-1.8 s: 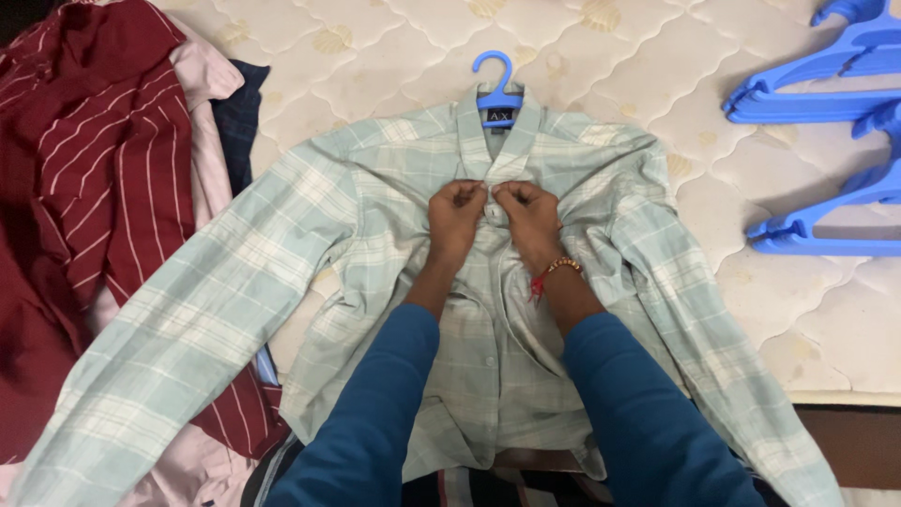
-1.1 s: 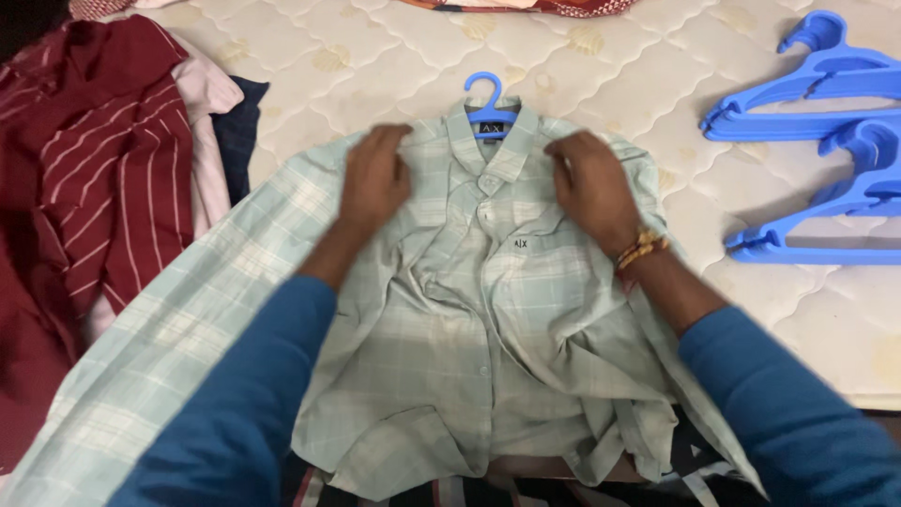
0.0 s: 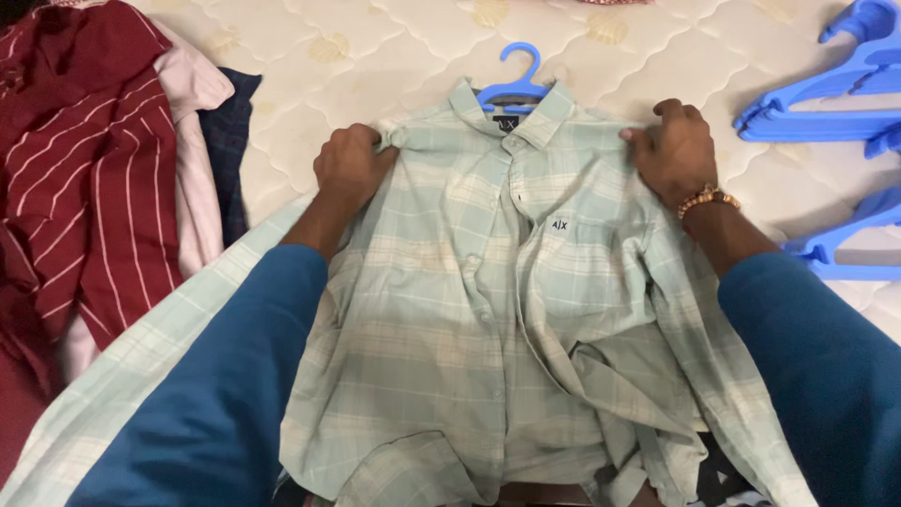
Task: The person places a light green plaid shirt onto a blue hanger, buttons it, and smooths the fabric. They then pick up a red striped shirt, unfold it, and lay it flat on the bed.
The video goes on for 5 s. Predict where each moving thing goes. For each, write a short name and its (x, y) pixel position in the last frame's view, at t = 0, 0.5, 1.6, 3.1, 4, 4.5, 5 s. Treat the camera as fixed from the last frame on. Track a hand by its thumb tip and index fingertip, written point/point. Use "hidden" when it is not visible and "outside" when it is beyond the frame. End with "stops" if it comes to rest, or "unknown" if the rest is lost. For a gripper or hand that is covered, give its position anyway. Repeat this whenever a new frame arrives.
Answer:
light green plaid shirt: (500, 289) (494, 301) (502, 317) (499, 290) stops
left hand: (394, 156)/(377, 153) (482, 262)/(456, 245) (490, 333)/(476, 329) (506, 208)/(503, 210) (509, 211)/(513, 209) (506, 214)/(510, 210) (509, 206)/(509, 211)
right hand: (621, 136)/(655, 108) (499, 289)/(544, 307) (597, 345)/(579, 317) (545, 198)/(546, 201) (518, 216)/(516, 210) (519, 214)/(517, 213) (516, 218)/(515, 217)

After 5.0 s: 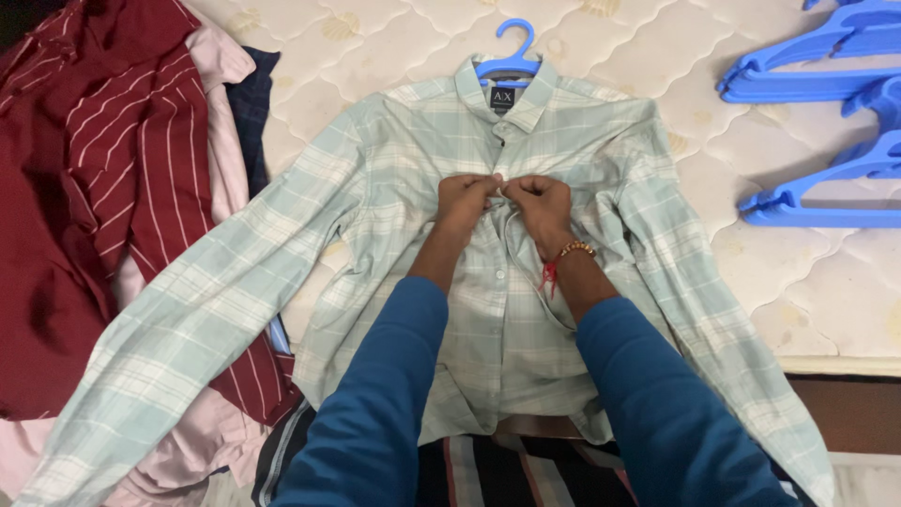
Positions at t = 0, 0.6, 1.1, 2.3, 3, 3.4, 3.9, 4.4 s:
left hand: (501, 178)/(502, 184) (494, 185)/(489, 182) (463, 154)/(449, 140) (482, 231)/(474, 223) (495, 264)/(488, 263) (484, 206)/(482, 198) (492, 210)/(491, 213) (493, 211)/(495, 212)
right hand: (507, 188)/(507, 188) (506, 188)/(502, 190) (559, 163)/(560, 152) (495, 271)/(508, 245) (517, 277)/(514, 258) (498, 218)/(507, 201) (510, 202)/(513, 205) (502, 213)/(503, 210)

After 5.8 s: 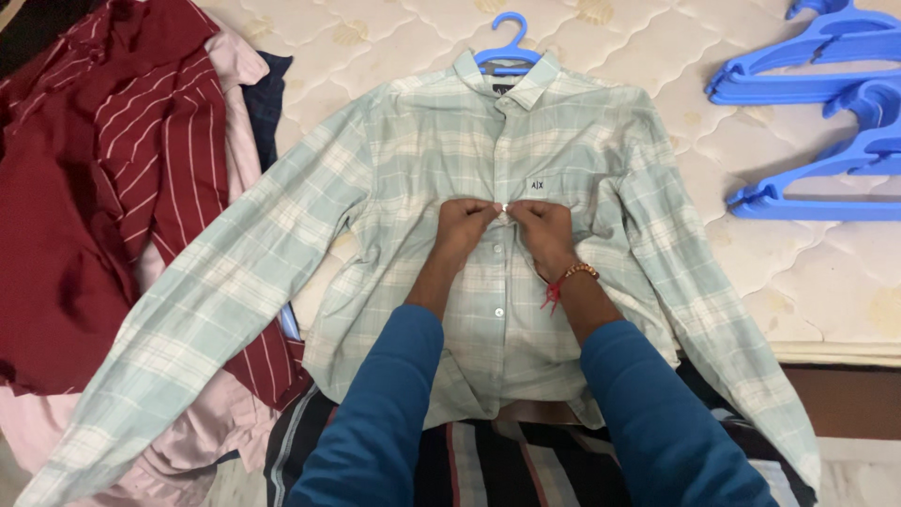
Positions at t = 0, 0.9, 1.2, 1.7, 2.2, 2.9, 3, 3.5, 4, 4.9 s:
left hand: (500, 208)/(498, 212) (493, 243)/(493, 229) (492, 258)/(488, 256) (498, 252)/(494, 253) (501, 250)/(504, 251) (500, 243)/(500, 255) (504, 245)/(499, 257) (488, 247)/(480, 248) (498, 246)/(488, 246) (413, 188)/(399, 157)
right hand: (511, 208)/(507, 208) (504, 255)/(515, 213) (524, 266)/(523, 244) (514, 251)/(521, 244) (506, 253)/(507, 249) (509, 257)/(509, 256) (506, 256)/(508, 255) (499, 257)/(505, 256) (510, 249)/(506, 254) (542, 211)/(549, 188)

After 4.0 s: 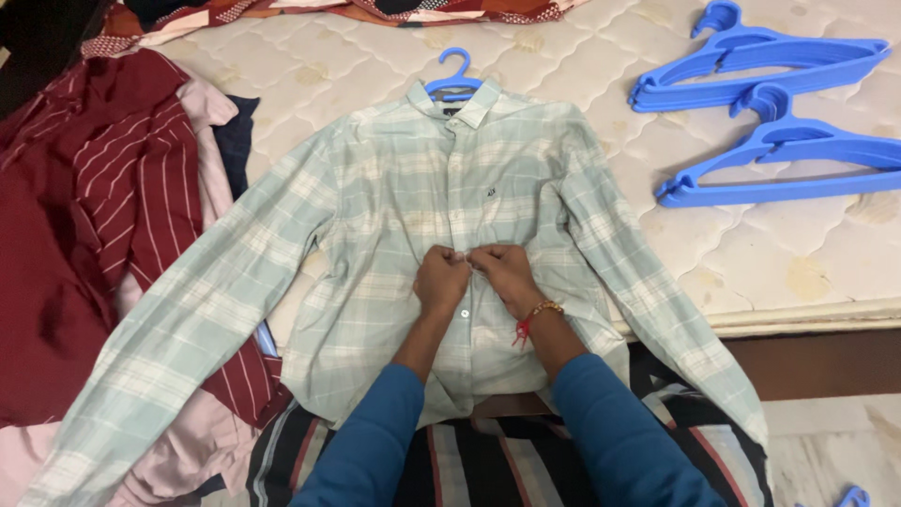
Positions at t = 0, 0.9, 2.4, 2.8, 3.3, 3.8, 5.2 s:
light green plaid shirt: (458, 248) (450, 243) (450, 238) (447, 238) (444, 242) (437, 251) (445, 259)
blue plastic hanger: (455, 80) (455, 80) (435, 61) (439, 68) stops
left hand: (461, 255)/(453, 256) (376, 205)/(361, 177) (344, 139)/(332, 138) (341, 156)/(322, 126) (359, 273)/(332, 235) (287, 264)/(272, 275) (464, 299)/(460, 286)
right hand: (472, 256)/(469, 261) (493, 216)/(498, 195) (529, 122)/(535, 109) (526, 147)/(536, 113) (503, 287)/(501, 248) (541, 257)/(556, 248) (484, 298)/(493, 257)

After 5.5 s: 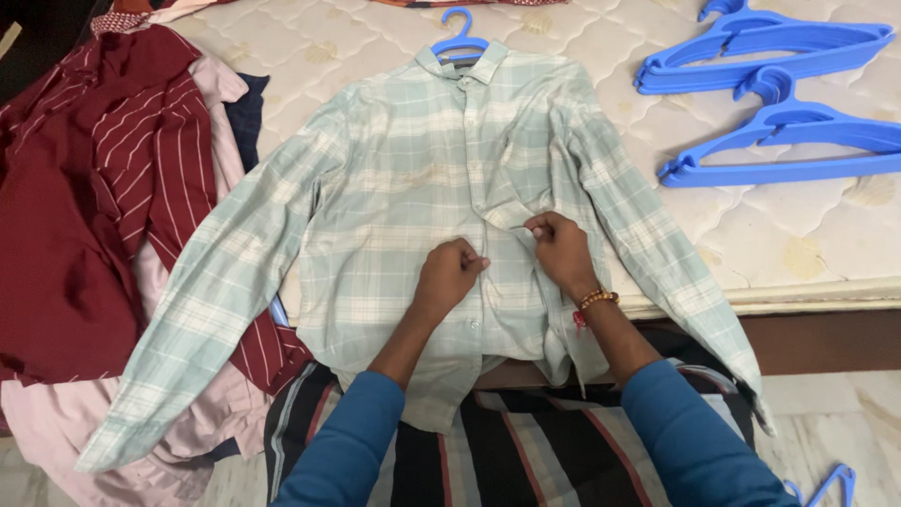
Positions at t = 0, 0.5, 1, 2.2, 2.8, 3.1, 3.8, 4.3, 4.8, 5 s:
left hand: (487, 262)/(471, 263) (478, 257)/(471, 259) (466, 247)/(463, 237) (467, 256)/(453, 256) (469, 261)/(450, 253) (466, 262)/(450, 252) (464, 255)/(446, 250) stops
right hand: (538, 231)/(532, 226) (492, 253)/(499, 247) (482, 246)/(483, 250) (481, 257)/(481, 255) (491, 247)/(487, 257) (484, 258)/(484, 261) (471, 263)/(476, 264) (472, 268)/(477, 266) stops

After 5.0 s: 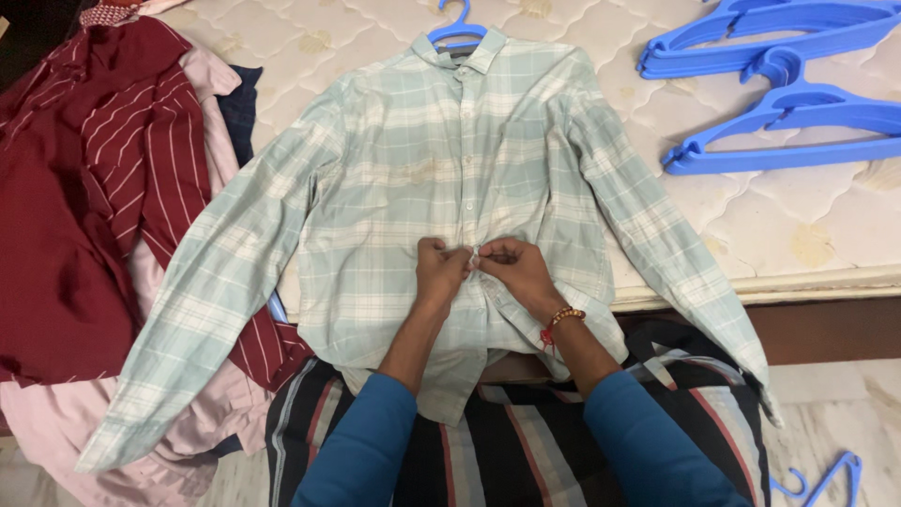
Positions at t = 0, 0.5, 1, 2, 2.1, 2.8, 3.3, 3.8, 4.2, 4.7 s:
left hand: (469, 248)/(446, 243) (466, 248)/(448, 245) (463, 255)/(451, 252) (467, 259)/(446, 241) (468, 259)/(447, 241) (475, 258)/(458, 239) (323, 249)/(293, 238) (293, 235)/(299, 241) (322, 244)/(298, 221) (354, 235)/(354, 229)
right hand: (479, 261)/(480, 255) (481, 261)/(478, 257) (476, 263)/(477, 261) (476, 262)/(480, 260) (476, 263)/(479, 262) (480, 263)/(480, 262) (589, 234)/(605, 222) (671, 182)/(690, 185) (639, 211)/(653, 193) (617, 192)/(619, 183)

